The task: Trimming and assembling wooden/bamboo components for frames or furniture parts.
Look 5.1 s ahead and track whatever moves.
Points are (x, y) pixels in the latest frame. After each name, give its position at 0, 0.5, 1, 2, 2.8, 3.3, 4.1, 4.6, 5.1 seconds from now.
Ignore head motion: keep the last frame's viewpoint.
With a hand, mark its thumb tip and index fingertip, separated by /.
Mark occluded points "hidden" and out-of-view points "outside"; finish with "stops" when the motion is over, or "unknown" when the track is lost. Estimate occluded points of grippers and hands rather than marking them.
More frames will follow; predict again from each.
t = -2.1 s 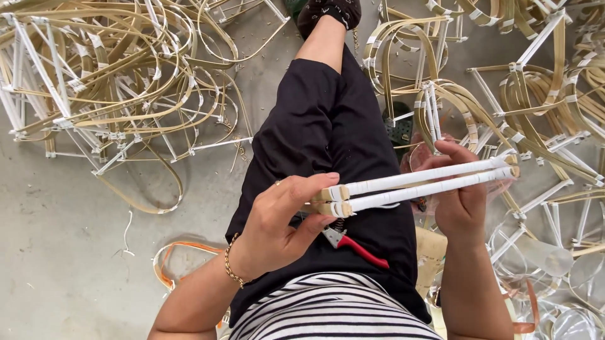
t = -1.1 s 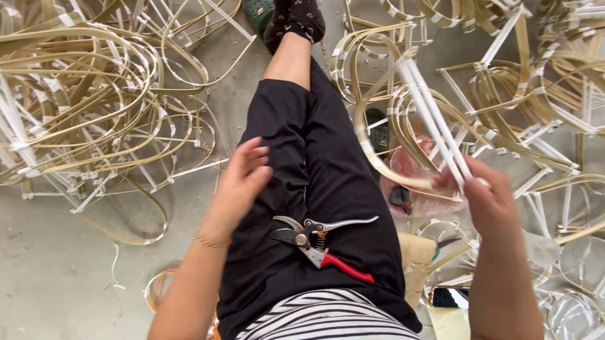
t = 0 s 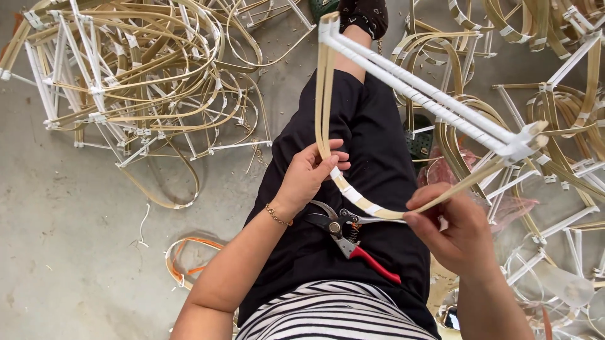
U-shaped bamboo frame with white crossbar: (406, 127) (380, 130) (379, 113) (351, 152) (369, 182) (365, 189) (396, 157) (392, 159) (372, 177)
left hand: (335, 156)/(341, 143) (359, 164)/(370, 165) (370, 173)/(383, 155) (351, 177)/(337, 185) (357, 176)/(347, 184) (343, 183)/(330, 193) (386, 210)/(371, 204) (343, 175)/(314, 125) (311, 147)/(309, 123)
right hand: (409, 214)/(416, 204) (414, 157)/(391, 154) (433, 160)/(434, 142) (372, 176)/(376, 186) (394, 186)/(381, 187) (383, 189)/(387, 203) (453, 187)/(414, 190) (422, 185)/(424, 163) (402, 217)/(408, 190)

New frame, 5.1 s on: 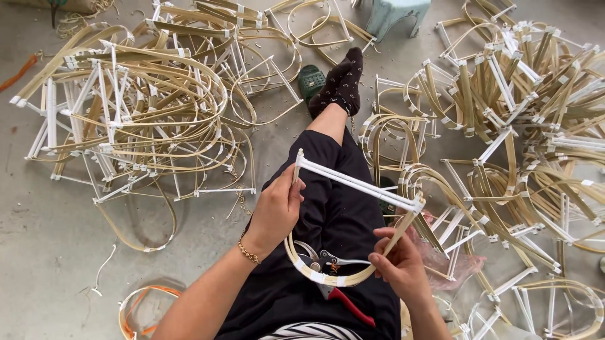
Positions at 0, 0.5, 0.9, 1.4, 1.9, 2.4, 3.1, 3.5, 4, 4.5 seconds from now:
red-handled pruning shears: (331, 276) (331, 276) (331, 276) (331, 276) (331, 276) (386, 235) (439, 228) (379, 236) (364, 249) (348, 231)
U-shaped bamboo frame with white crossbar: (348, 217) (343, 220) (363, 232) (339, 278) (294, 251) (276, 282) (307, 285) (305, 286) (312, 291) (277, 285)
left hand: (299, 183)/(299, 164) (293, 183)/(294, 173) (335, 239)/(331, 199) (350, 212)/(369, 194) (310, 176)/(320, 174) (310, 208)/(305, 222) (322, 220)/(315, 229) (319, 221)/(327, 221) (324, 221)/(325, 233) (304, 213)/(311, 217)
right hand: (372, 256)/(377, 232) (369, 267)/(372, 243) (382, 241)/(377, 224) (350, 238)/(339, 218) (344, 287)/(336, 237) (400, 268)/(390, 246) (389, 271)/(386, 260) (374, 281)/(361, 246) (367, 287)/(359, 239) (349, 258)/(351, 239)

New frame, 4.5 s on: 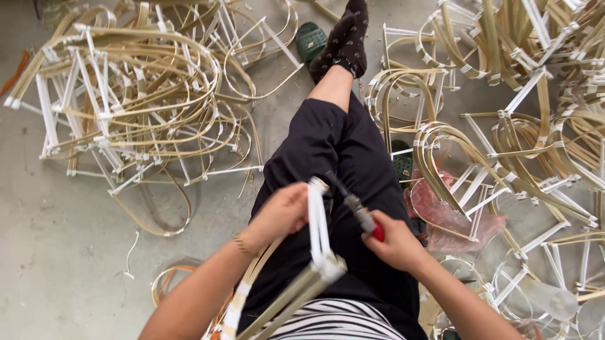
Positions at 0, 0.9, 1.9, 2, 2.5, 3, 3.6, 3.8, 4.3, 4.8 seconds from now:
red-handled pruning shears: (359, 212) (337, 250) stops
U-shaped bamboo frame with white crossbar: (440, 175) (438, 170) (357, 136) (362, 139) (430, 206) (367, 194) (371, 203) (363, 198) (257, 127) (167, 69)
U-shaped bamboo frame with white crossbar: hidden hidden hidden hidden hidden hidden hidden hidden (468, 164) (449, 174)
left hand: (312, 194)/(319, 198) (328, 165)/(325, 143) (312, 159)/(325, 151) (308, 158)/(319, 149) (320, 183)/(325, 163) (309, 176)/(303, 158) (320, 155)/(324, 144) (317, 151)/(322, 145) (189, 115)/(205, 113) (236, 136)/(218, 119)
right hand: (362, 238)/(364, 218) (430, 187)/(442, 182) (382, 257)/(404, 185) (369, 264)/(368, 204) (393, 203)/(389, 188) (418, 210)/(410, 184) (412, 235)/(411, 203) (394, 236)/(406, 200) (400, 164)/(398, 153) (447, 190)/(447, 185)

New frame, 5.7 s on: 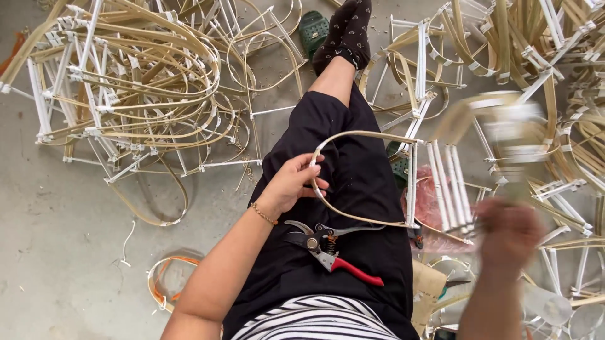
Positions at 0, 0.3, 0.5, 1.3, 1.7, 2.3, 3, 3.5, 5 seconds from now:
red-handled pruning shears: (326, 249) (326, 249) (326, 249) (326, 249) (326, 249) (326, 249) (352, 250) (418, 228) (366, 235)
U-shaped bamboo frame with white crossbar: (367, 179) (393, 158) (438, 137) (398, 158) (358, 207) (299, 215) (297, 278) (309, 285) (323, 277)
bunch of U-shaped bamboo frames: (482, 161) (552, 185) (482, 186) hidden hidden hidden hidden hidden hidden
left hand: (318, 167)/(324, 160) (333, 177)/(339, 156) (337, 166)/(347, 140) (320, 199)/(323, 193) (311, 161)/(308, 145) (294, 148)/(306, 138) (318, 201)/(323, 210) (322, 217)/(320, 223) (331, 215)/(323, 231)
right hand: (519, 212)/(496, 226) (569, 207)/(554, 204) (479, 187)/(482, 193) (424, 180)/(415, 176) (399, 219)/(395, 223) (357, 251)/(365, 203) (368, 279)/(369, 225) (422, 271)/(406, 257) (367, 264)/(367, 220)

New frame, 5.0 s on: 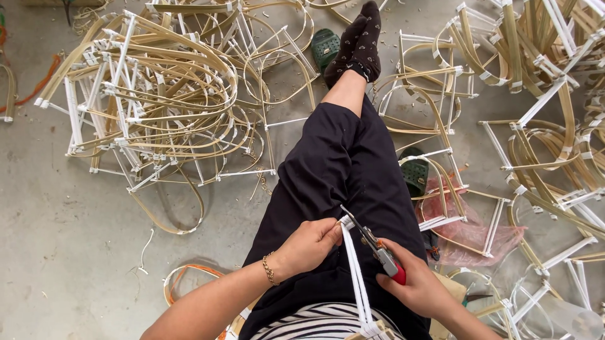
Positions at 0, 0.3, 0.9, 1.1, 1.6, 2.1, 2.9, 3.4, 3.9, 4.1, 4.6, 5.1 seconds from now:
red-handled pruning shears: (378, 249) (374, 243) (353, 254) (358, 253) (353, 236) stops
U-shaped bamboo frame with white crossbar: (336, 288) (332, 286) (146, 70) (156, 67) hidden hidden hidden hidden hidden hidden hidden hidden
U-shaped bamboo frame with white crossbar: (435, 189) (435, 189) (435, 189) (435, 189) (430, 186) (468, 200) (374, 123) (422, 110) (457, 150) (446, 146) (380, 179) (368, 192)
left hand: (343, 228)/(335, 244) (340, 223)/(333, 239) (133, 120)/(128, 118) (236, 119)/(210, 90) (341, 153)/(334, 130) (340, 151)/(334, 131) (325, 132)/(328, 114) (333, 150)/(326, 125) (354, 189)/(353, 157) (350, 187)/(347, 159) (328, 175)/(321, 150) (313, 148)/(315, 129)
right hand: (379, 279)/(379, 235) (377, 264)/(375, 235) (373, 281)/(361, 246) (380, 278)/(362, 242) (399, 158)/(403, 160) (474, 186)/(463, 186) (401, 215)/(401, 181) (425, 180)/(423, 166) (417, 182)/(415, 169) (414, 187)/(411, 171) (418, 194)/(415, 176) (405, 233)/(405, 207)

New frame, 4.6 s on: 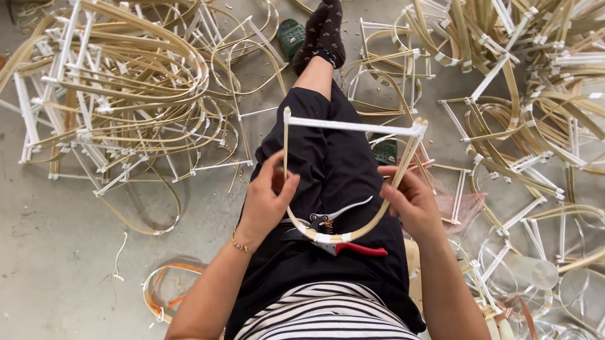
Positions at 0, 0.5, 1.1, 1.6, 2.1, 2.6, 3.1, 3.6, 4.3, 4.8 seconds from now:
U-shaped bamboo frame with white crossbar: (348, 178) (334, 192) (318, 234) (319, 225) (314, 186) (286, 159) (146, 64) hidden hidden hidden
U-shaped bamboo frame with white crossbar: hidden hidden hidden hidden (415, 173) (415, 173) (415, 173) (400, 140) (330, 117) (323, 125)
left hand: (297, 178)/(287, 153) (278, 152)/(279, 133) (361, 173)/(376, 156) (342, 144)/(354, 149) (232, 119)/(266, 110) (195, 129)/(220, 131) (200, 132)/(170, 112) (298, 164)/(295, 150) (309, 142)/(305, 134) (303, 148)/(299, 139)
right hand: (387, 187)/(382, 170) (377, 227)/(375, 202) (349, 205)/(336, 201) (338, 219)/(326, 211) (367, 246)/(350, 251) (368, 181)/(354, 182) (365, 200)/(366, 194) (407, 168)/(411, 154) (337, 142)/(336, 135) (332, 149)/(332, 140)

